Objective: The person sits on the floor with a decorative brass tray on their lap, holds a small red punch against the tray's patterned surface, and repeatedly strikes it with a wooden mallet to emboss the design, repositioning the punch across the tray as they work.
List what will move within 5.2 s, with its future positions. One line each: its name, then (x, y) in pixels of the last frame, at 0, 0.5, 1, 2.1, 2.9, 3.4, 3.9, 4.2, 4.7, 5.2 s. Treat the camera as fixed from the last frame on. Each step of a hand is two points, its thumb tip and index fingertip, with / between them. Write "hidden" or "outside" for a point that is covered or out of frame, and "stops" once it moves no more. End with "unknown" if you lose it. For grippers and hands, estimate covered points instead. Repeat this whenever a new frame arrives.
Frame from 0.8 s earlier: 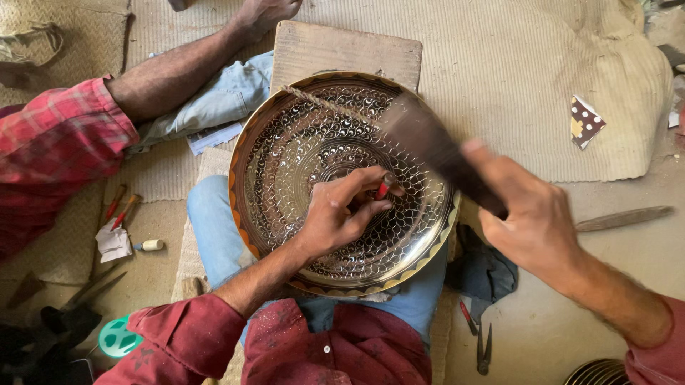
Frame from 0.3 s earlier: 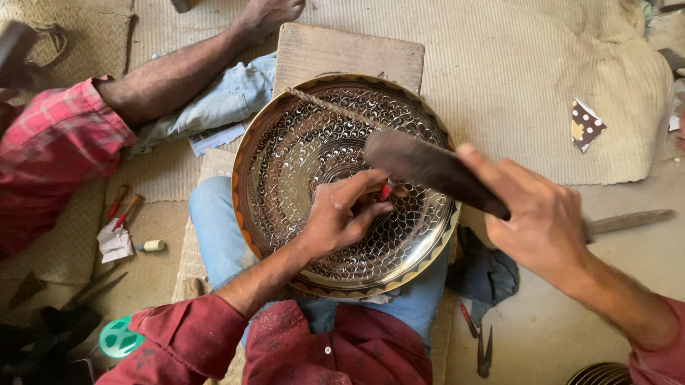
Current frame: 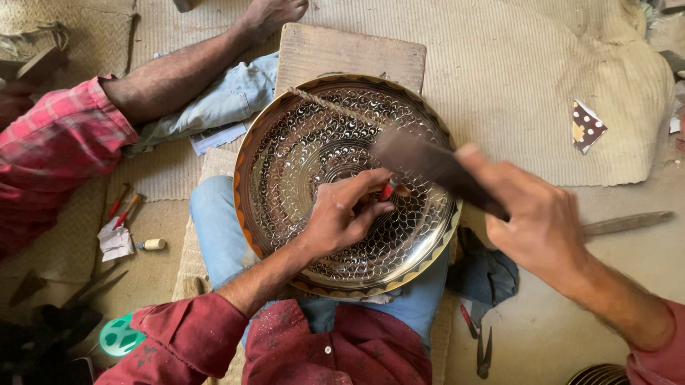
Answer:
dark wooden mallet: (443, 172) (466, 161) (437, 186) (483, 165) (448, 179) (450, 192) (487, 179) (454, 197) (498, 175) (465, 188)
left hand: (387, 204)/(391, 176) (387, 210)/(391, 178) (387, 211)/(390, 183) (389, 212)/(395, 180) (388, 208)/(394, 174) (388, 218)/(399, 187) (388, 216)/(398, 184) (389, 217)/(399, 186) (389, 216)/(402, 180) (389, 215)/(399, 176)
right hand: (497, 211)/(465, 153) (496, 191)/(504, 135) (477, 219)/(470, 161) (489, 220)/(488, 162) (499, 219)/(478, 161) (478, 233)/(487, 176) (482, 235)/(489, 179) (483, 235)/(497, 176) (486, 232)/(509, 169) (494, 216)/(497, 170)

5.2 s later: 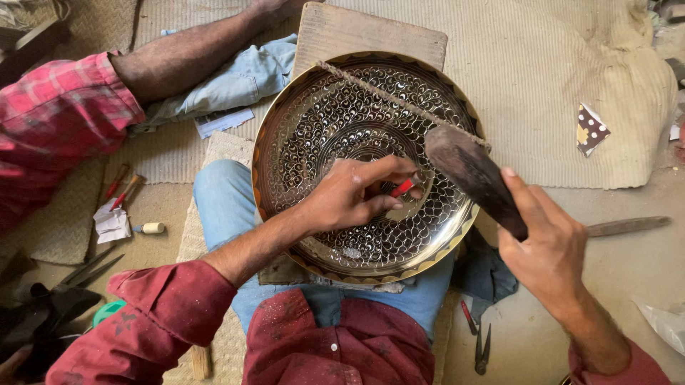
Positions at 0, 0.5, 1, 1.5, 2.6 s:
dark wooden mallet: (477, 182) (491, 190) (474, 199) (523, 180) (524, 209)
small red punch: (402, 188) (404, 194) (405, 195) (407, 194) (212, 187)
left hand: (401, 206)/(414, 166) (394, 210)/(416, 175) (395, 210)/(416, 180) (396, 210)/(418, 179) (228, 186)/(198, 158)
right hand: (505, 212)/(513, 164) (492, 232)/(498, 181) (486, 239)/(512, 180) (494, 233)/(523, 179) (488, 235)/(540, 201)

